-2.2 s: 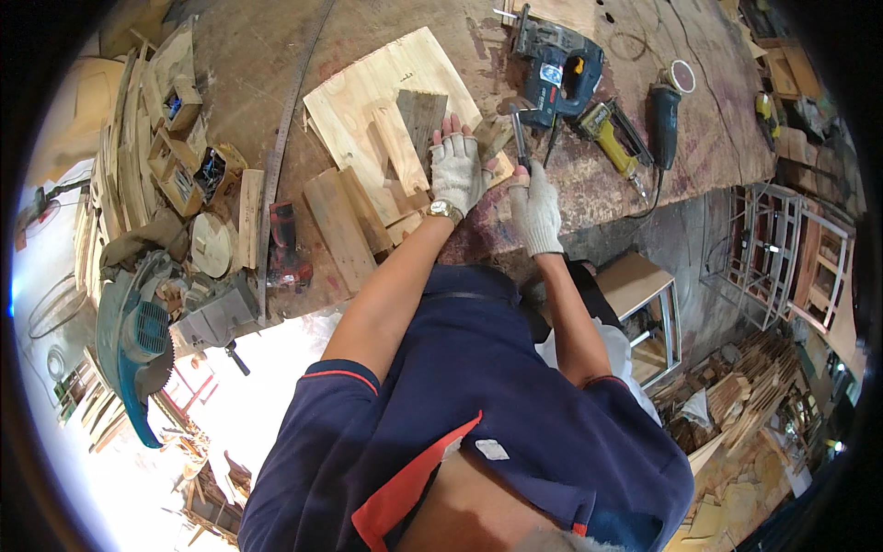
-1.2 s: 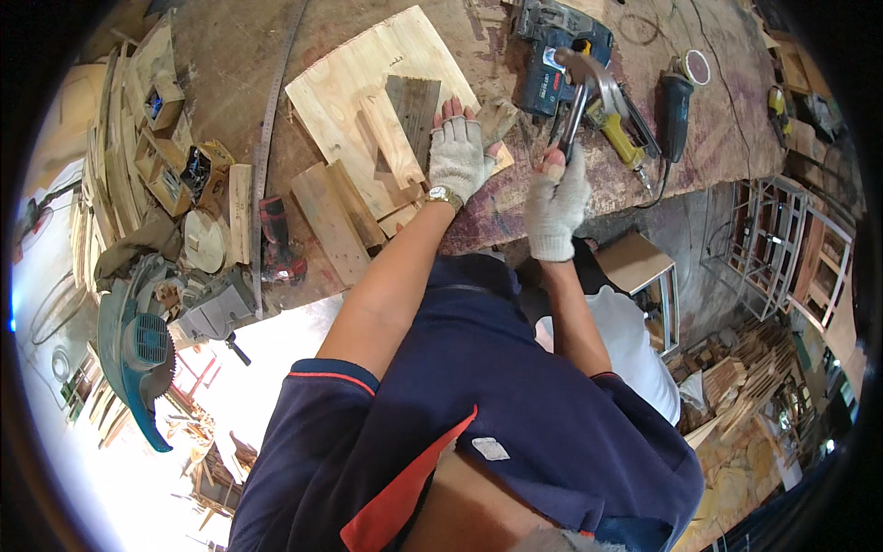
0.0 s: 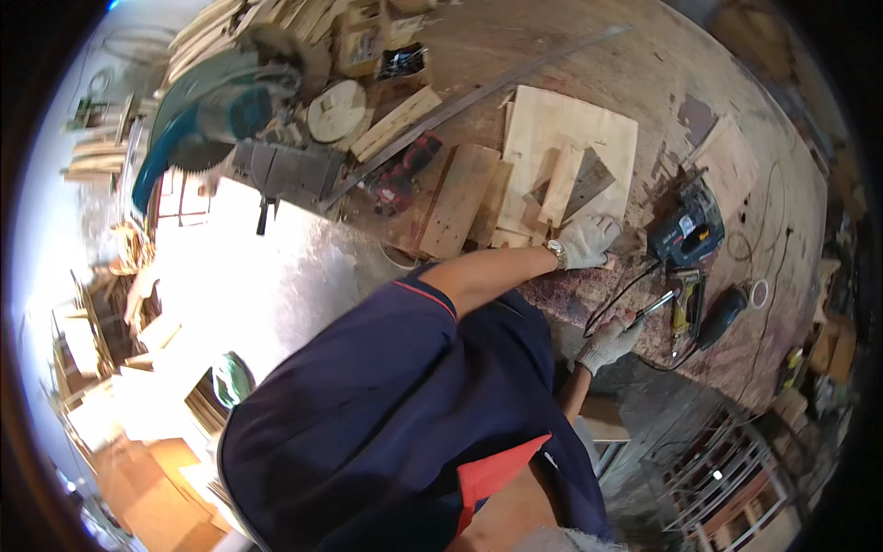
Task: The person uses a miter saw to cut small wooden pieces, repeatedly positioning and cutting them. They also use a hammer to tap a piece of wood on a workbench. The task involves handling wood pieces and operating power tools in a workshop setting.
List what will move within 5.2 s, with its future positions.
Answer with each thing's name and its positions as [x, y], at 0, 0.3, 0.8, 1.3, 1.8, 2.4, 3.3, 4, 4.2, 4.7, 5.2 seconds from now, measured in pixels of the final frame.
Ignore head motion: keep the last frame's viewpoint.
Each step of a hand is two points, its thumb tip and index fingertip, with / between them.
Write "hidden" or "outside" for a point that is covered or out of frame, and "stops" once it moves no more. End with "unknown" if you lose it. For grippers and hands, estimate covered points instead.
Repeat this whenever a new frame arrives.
claw hammer: [654, 306] [612, 297] [579, 246] [568, 241] [571, 243] [579, 241] [590, 295] [604, 244] [580, 239] [562, 248] [680, 219]
narrow weathered wooden plank: [586, 248] [528, 223] [448, 215] [469, 216] [487, 223] [486, 252] [500, 224] [519, 229] [525, 222] [513, 227] [492, 317]
left hand: [611, 259]/[611, 221] [549, 216]/[534, 200] [438, 189]/[431, 185] [472, 181]/[464, 201] [495, 189]/[505, 198] [487, 255]/[476, 226] [484, 237]/[486, 197] [491, 264]/[515, 200] [502, 263]/[514, 200] [495, 261]/[516, 217] [420, 340]/[494, 309]
right hand: [627, 309]/[633, 310] [600, 303]/[612, 302] [572, 270]/[583, 265] [563, 258]/[561, 260] [563, 257]/[561, 259] [556, 260]/[577, 245] [674, 278]/[662, 282] [734, 258]/[698, 256] [671, 243]/[657, 239] [649, 231]/[647, 213] [779, 195]/[761, 208]

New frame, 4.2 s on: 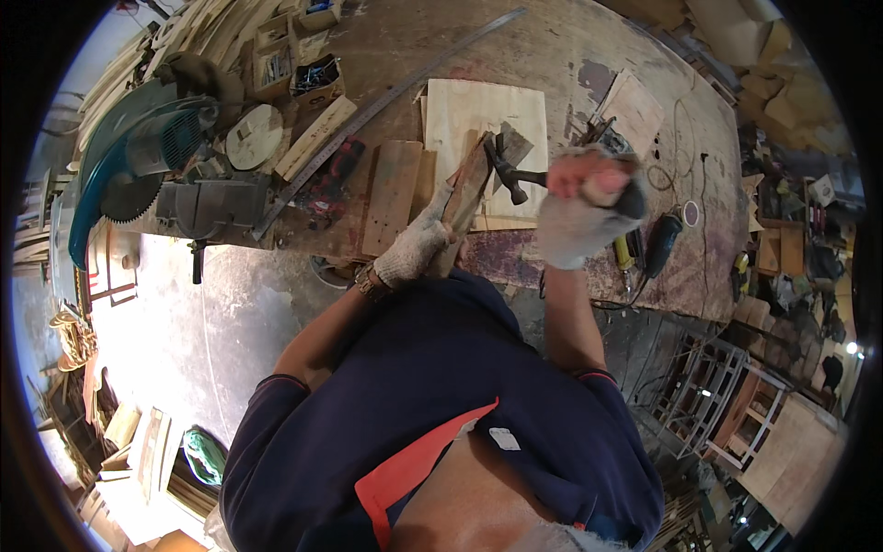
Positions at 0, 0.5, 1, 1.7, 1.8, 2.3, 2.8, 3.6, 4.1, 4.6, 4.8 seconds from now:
claw hammer: [538, 178] [539, 172] [606, 161] [535, 247] [531, 255] [531, 225] [504, 242] [544, 215] [476, 248] stops
narrow weathered wooden plank: [464, 201] [455, 206] [465, 285] [441, 240] [445, 246] [438, 249] [438, 249] [424, 270] [303, 329] [238, 240] [227, 201]
left hand: [452, 244]/[447, 186] [448, 241]/[456, 197] [408, 322]/[465, 279] [436, 230]/[455, 248] [442, 238]/[458, 251] [434, 246]/[450, 253] [430, 248]/[450, 249] [402, 298]/[438, 274] [264, 337]/[295, 314] [195, 333]/[199, 316] [194, 326]/[200, 313]
right hand: [613, 165]/[599, 169] [600, 149]/[589, 143] [689, 118]/[675, 133] [566, 273]/[552, 260] [542, 281]/[533, 261] [509, 257]/[516, 259] [499, 263]/[510, 257] [529, 240]/[543, 237] [313, 281]/[313, 277] [253, 238]/[255, 240] [242, 212]/[245, 212]

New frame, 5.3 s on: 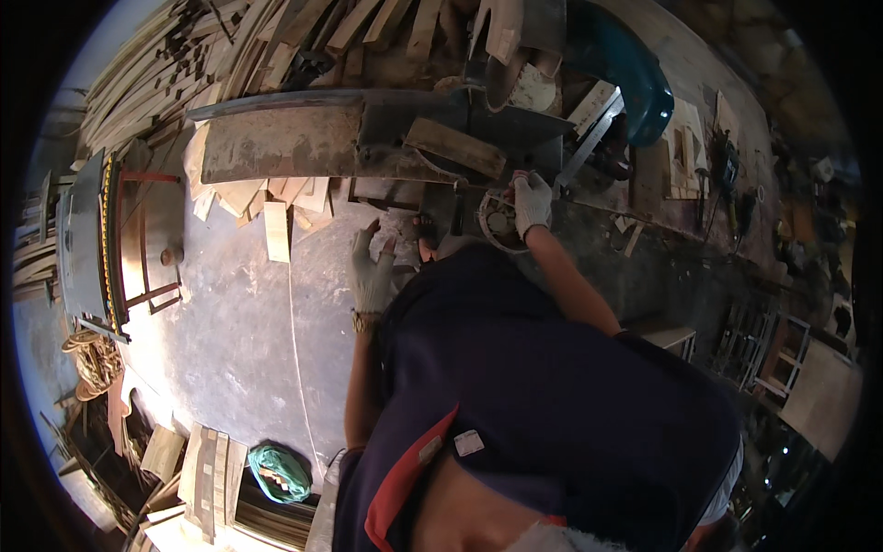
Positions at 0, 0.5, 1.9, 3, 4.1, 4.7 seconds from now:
narrow weathered wooden plank: [455, 148] [458, 139] [440, 124] stops
teal miter saw head: [573, 48] [573, 48] [573, 48] [573, 48] [536, 107] [535, 109]
left hand: [392, 239]/[377, 220] [417, 144]/[414, 130] [410, 132]/[399, 117] [428, 135]/[413, 123] stops
right hand: [518, 174]/[513, 174] [500, 153]/[502, 145] [490, 142]/[501, 134] [565, 132]/[559, 128] [545, 205]/[557, 194] [544, 204]/[558, 194]

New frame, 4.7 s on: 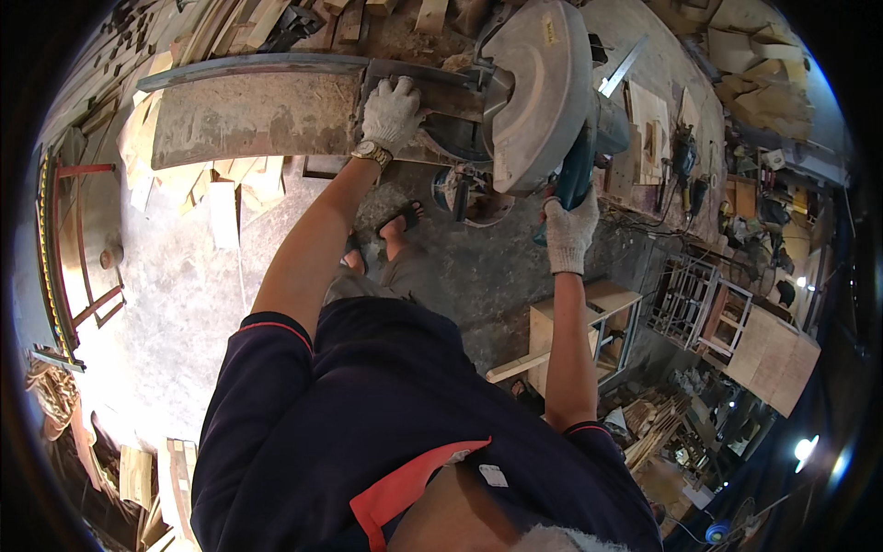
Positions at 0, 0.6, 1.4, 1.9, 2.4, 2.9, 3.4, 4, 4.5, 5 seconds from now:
narrow weathered wooden plank: [439, 99] [440, 99] [436, 99] [436, 100] [437, 101] [438, 96] [387, 138] [323, 283] [470, 209] [605, 184]
teal miter saw head: [548, 102] [550, 103] [541, 107] [538, 110] [536, 113] [570, 107] [631, 67] stops
small wood offcut: hidden hidden hidden hidden hidden hidden [500, 118] [479, 117] [526, 236] hidden
left hand: [426, 112]/[412, 100] [425, 111]/[412, 97] [424, 112]/[411, 96] [422, 112]/[411, 97] [422, 111]/[412, 96] [422, 108]/[409, 89] [358, 164]/[352, 152] [308, 314]/[307, 304] [446, 221]/[443, 221] [516, 220]/[511, 212]
right hand: [550, 195]/[561, 186] [551, 198]/[562, 185] [539, 198]/[552, 194] [538, 205]/[549, 194] [526, 204]/[543, 192] [580, 173]/[587, 166] [657, 107]/[644, 97] [454, 120]/[462, 116] [505, 234]/[498, 231] [603, 199]/[597, 192]

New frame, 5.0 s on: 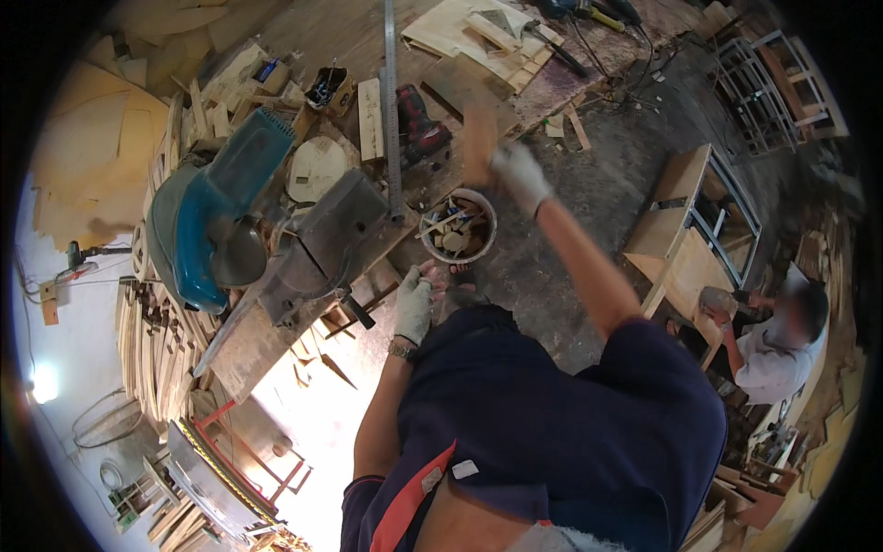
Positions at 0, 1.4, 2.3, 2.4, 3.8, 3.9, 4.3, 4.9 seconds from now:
wide yellowish wooden plank: [486, 76] [416, 238] [324, 265] [325, 266] [316, 248] stops
teal miter saw head: [210, 221] [210, 221] [210, 221] [210, 221] [206, 222] [208, 220] [209, 217] [254, 235]
left hand: [429, 270]/[432, 261] [369, 280]/[364, 264] [319, 298]/[298, 290] [321, 297]/[300, 289] [315, 274]/[295, 270] stops
right hand: [489, 157]/[487, 152] [454, 210]/[444, 213] [405, 268]/[402, 261] [408, 260]/[406, 253] [199, 190]/[213, 129] [201, 187]/[215, 126] [204, 180]/[214, 125] [298, 238]/[297, 196]

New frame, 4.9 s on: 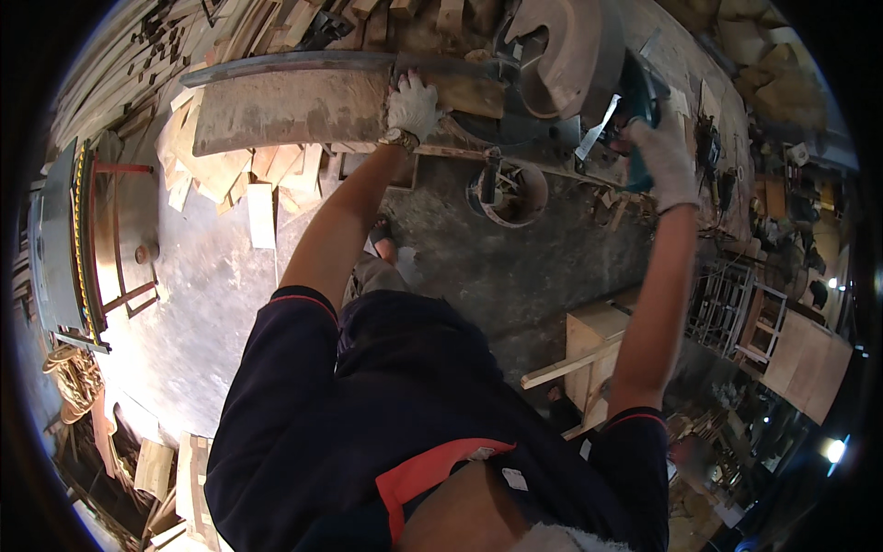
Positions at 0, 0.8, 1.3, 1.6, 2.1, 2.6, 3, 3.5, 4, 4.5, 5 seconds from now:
wide yellowish wooden plank: [462, 94] [462, 84] [461, 84] [459, 84] [462, 86] [461, 85] [463, 87] [462, 86] [459, 89] [455, 103] [384, 201]
teal miter saw head: [586, 62] [561, 77] [559, 82] [558, 84] [558, 90] [558, 90] [558, 92] [556, 92] [554, 90] [597, 37] [584, 31]
left hand: [448, 110]/[425, 88] [446, 98]/[427, 78] [445, 105]/[427, 83] [444, 106]/[424, 87] [428, 91]/[421, 86] [423, 88]/[418, 83] [422, 85]/[417, 82] [420, 87]/[417, 84] [441, 107]/[423, 77] [419, 122]/[421, 96] [359, 222]/[360, 218]
right hand: [630, 119]/[638, 99] [571, 153]/[588, 145] [567, 160]/[581, 148] [567, 164]/[579, 152] [567, 168]/[580, 152] [564, 169]/[577, 152] [565, 165]/[586, 142] [562, 167]/[584, 143] [564, 167]/[583, 144] [678, 58]/[675, 52] [517, 110]/[521, 100]

